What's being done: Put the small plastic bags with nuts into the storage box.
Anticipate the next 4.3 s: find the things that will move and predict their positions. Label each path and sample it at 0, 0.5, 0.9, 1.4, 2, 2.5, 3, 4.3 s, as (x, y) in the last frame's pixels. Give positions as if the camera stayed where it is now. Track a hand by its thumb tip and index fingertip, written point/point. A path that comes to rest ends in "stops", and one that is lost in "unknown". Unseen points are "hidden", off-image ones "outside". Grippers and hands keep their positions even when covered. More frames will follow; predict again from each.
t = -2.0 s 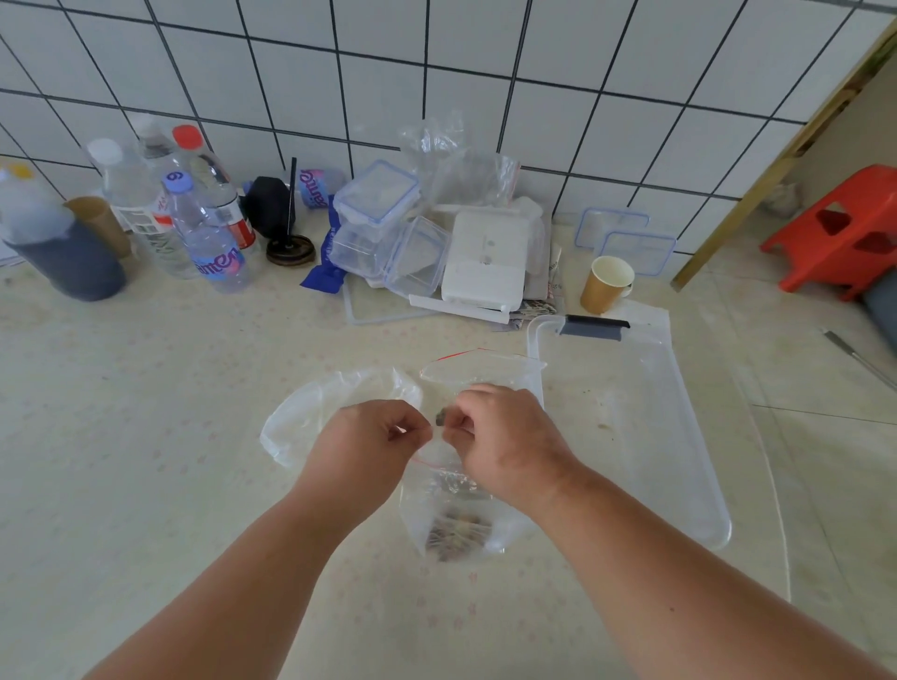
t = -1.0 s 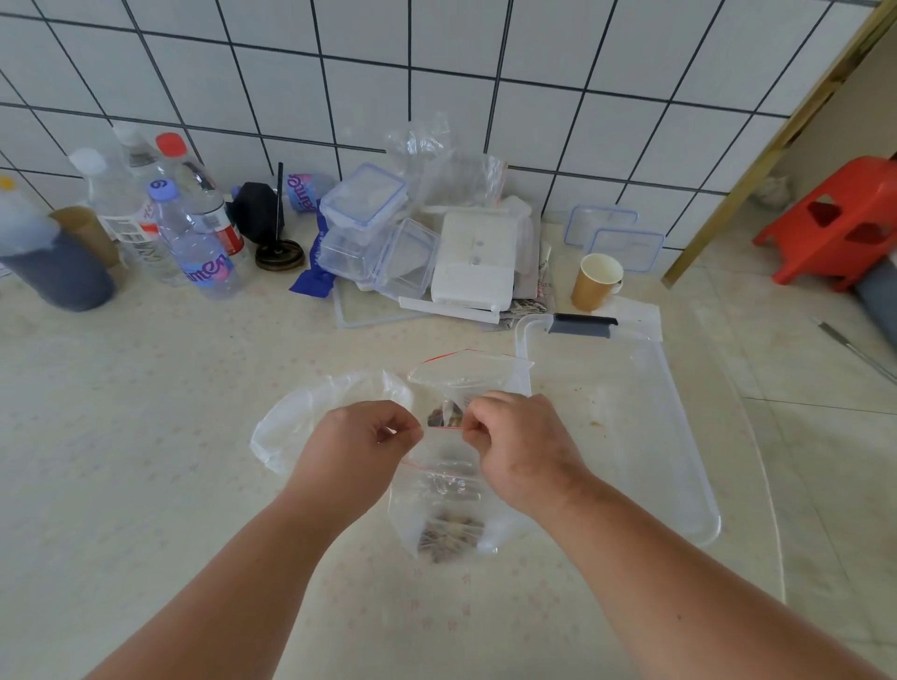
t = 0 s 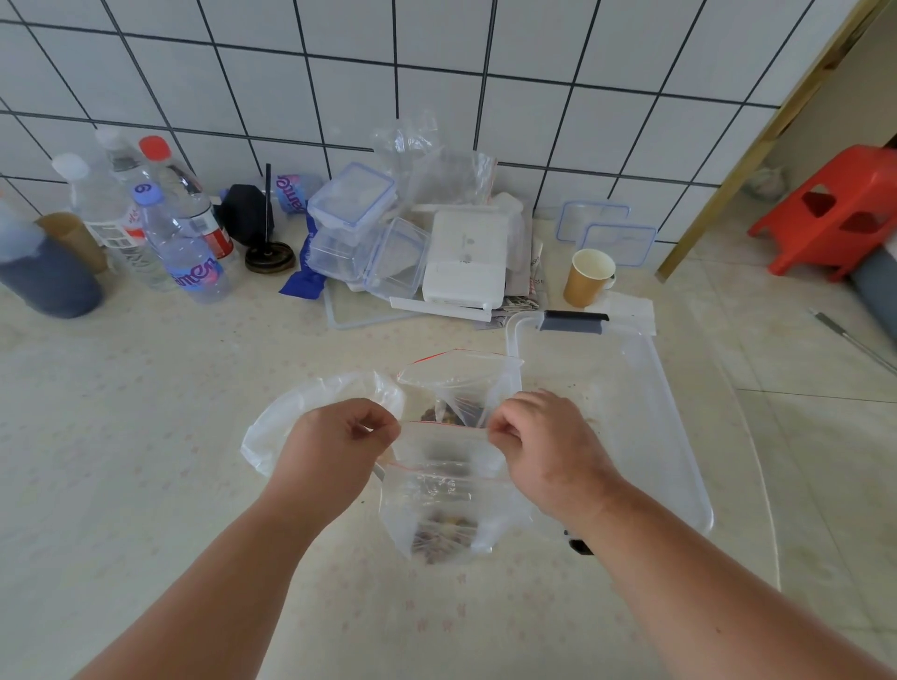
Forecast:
small zip bag of nuts: (446, 498) (448, 500) (455, 507) (458, 511) (456, 503) (449, 501) (440, 510) (452, 507)
left hand: (392, 425)/(401, 430) (387, 434)/(395, 441) (482, 441)/(481, 415) (482, 424)/(481, 430) (444, 425)/(441, 434) (399, 426)/(399, 442) (397, 434)/(404, 443) (391, 440)/(396, 458)
right hand: (500, 438)/(497, 445) (503, 437)/(519, 450) (492, 439)/(507, 455) (494, 436)/(500, 447) (503, 436)/(513, 448) (499, 438)/(507, 444) (403, 438)/(417, 441) (507, 445)/(513, 458)

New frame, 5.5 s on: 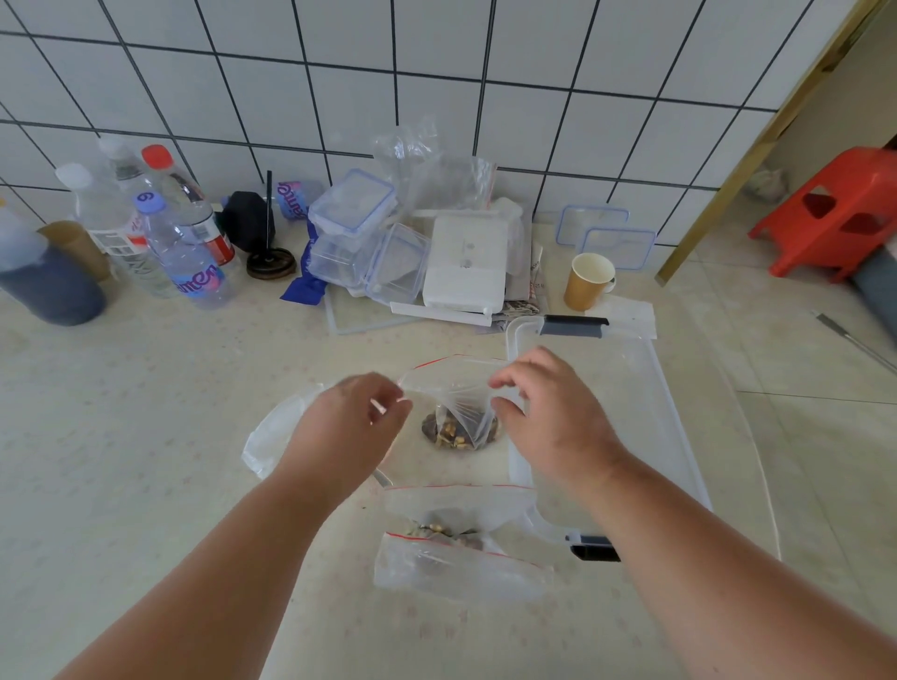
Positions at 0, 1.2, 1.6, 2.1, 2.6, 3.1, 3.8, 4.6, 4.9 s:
small zip bag of nuts: (457, 409) (455, 438) (439, 437) (430, 440) (437, 439) (441, 441) (450, 442) (457, 437) (458, 436)
right hand: (497, 402)/(492, 388) (491, 424)/(501, 410) (436, 402)/(439, 403) (416, 399)/(418, 404) (438, 408)/(442, 414) (450, 409)/(454, 415) (476, 414)/(482, 417) (498, 415)/(512, 416) (508, 418)/(523, 418)

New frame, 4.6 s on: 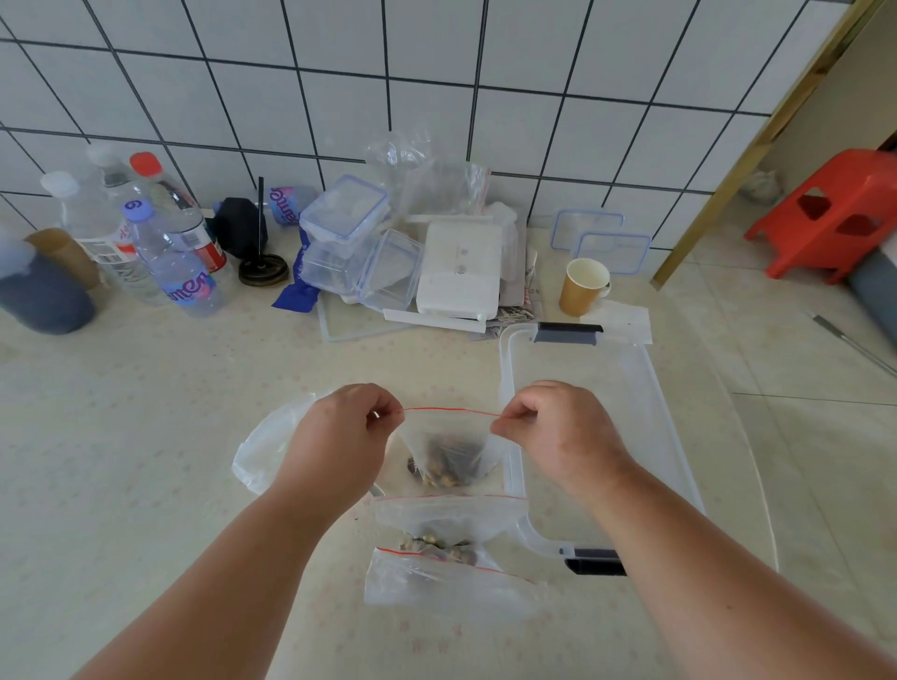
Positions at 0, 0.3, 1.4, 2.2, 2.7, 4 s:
small zip bag of nuts: (447, 451) (447, 451) (465, 466) (448, 457) (433, 469) (451, 463)
left hand: (388, 412)/(399, 424) (386, 411)/(396, 423) (481, 408)/(493, 410) (387, 421)/(387, 437) (400, 416)/(401, 427) (376, 437)/(410, 450)
right hand: (491, 426)/(505, 427) (501, 429)/(516, 429) (503, 429)/(520, 434) (501, 429)/(511, 425) (405, 424)/(411, 423) (516, 446)/(495, 452)

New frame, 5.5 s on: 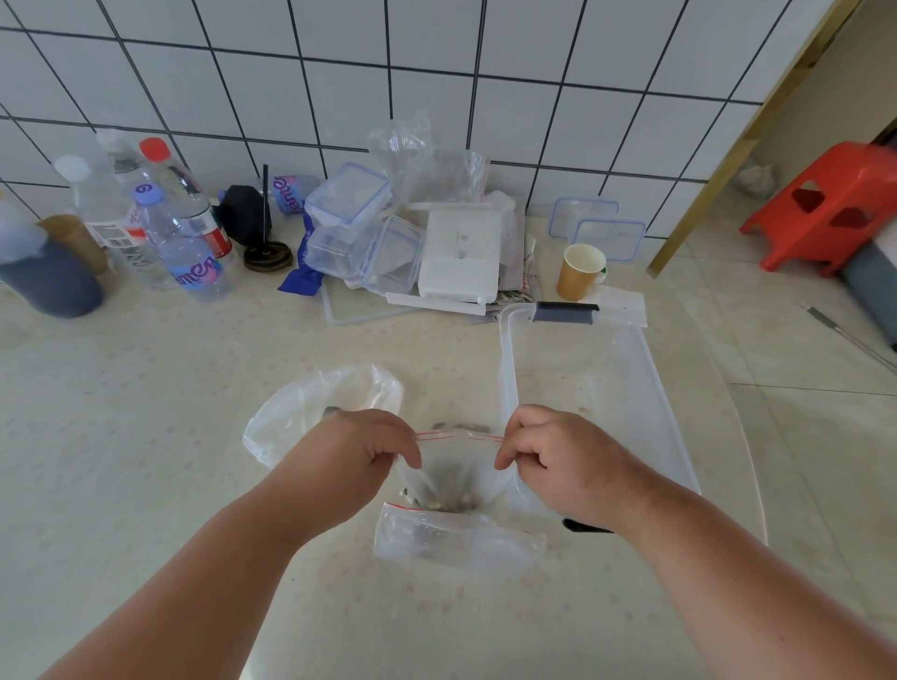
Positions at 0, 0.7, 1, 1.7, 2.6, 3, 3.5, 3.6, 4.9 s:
small zip bag of nuts: (454, 538) (457, 544) (451, 521) (451, 492) (589, 394) (796, 439) (729, 414) (717, 423) (646, 424)
small zip bag of nuts: (458, 442) (460, 472) (462, 471) (458, 483) (684, 414) outside (750, 410) (729, 419) (621, 422)
small zip bag of nuts: (454, 475) (459, 514) (457, 500) (453, 488) (608, 397) (821, 442) (729, 413) (714, 422) (633, 424)
left hand: (376, 449)/(413, 473) (427, 547)/(417, 519) (425, 494)/(410, 491) (409, 429)/(403, 452) (487, 275)/(502, 287) (592, 310)/(613, 309) (593, 349)/(608, 358) (596, 363)/(614, 365) (518, 368)/(525, 378)
right hand: (523, 451)/(496, 470) (489, 551)/(500, 527) (499, 494)/(509, 498) (498, 434)/(500, 441) (613, 303)/(616, 303) (707, 326)/(706, 328) (689, 360)/(690, 365) (683, 374)/(685, 378) (619, 367)/(612, 384)

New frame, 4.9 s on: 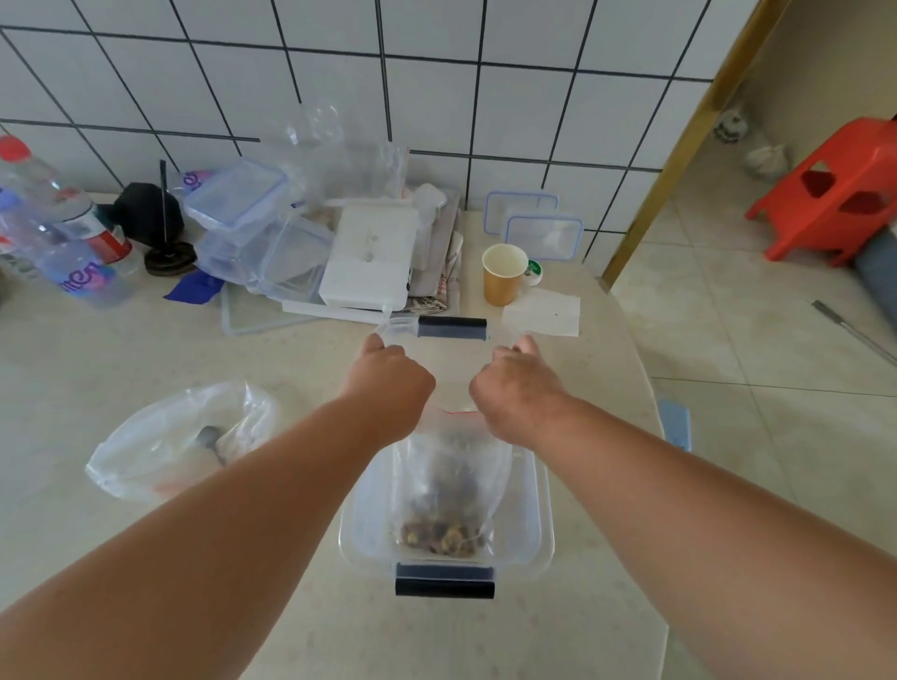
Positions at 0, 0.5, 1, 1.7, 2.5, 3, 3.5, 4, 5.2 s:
clear storage box with black latches: (448, 454) (448, 454) (454, 457) (448, 440) (452, 439) (447, 449) (574, 486) (882, 675) hidden
small zip bag of nuts: (447, 487) (461, 507) stops
left hand: (398, 390)/(409, 400) (391, 375)/(386, 347) (369, 399)/(360, 424) (414, 495)/(436, 503) (330, 426)/(338, 411) (341, 397)/(341, 422) (455, 425)/(446, 439) (765, 495)/(729, 511) unknown
right hand: (504, 392)/(496, 411) (509, 426)/(505, 389) (540, 478)/(544, 481) (570, 406)/(559, 354) (550, 431)/(562, 439) (565, 442)/(566, 463) (687, 477)/(686, 499) outside unknown

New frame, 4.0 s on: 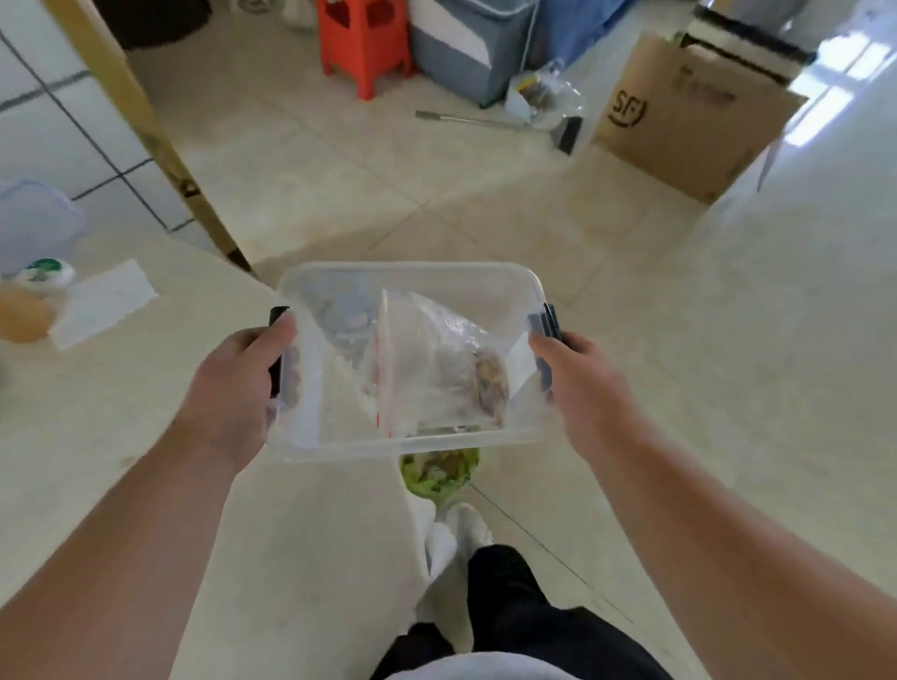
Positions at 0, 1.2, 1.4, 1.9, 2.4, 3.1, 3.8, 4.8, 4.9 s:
clear storage box with black latches: (411, 360) outside outside outside outside hidden hidden hidden hidden
left hand: (286, 311)/(297, 341) outside outside outside outside unknown
right hand: (531, 345)/(529, 360) outside outside outside outside unknown

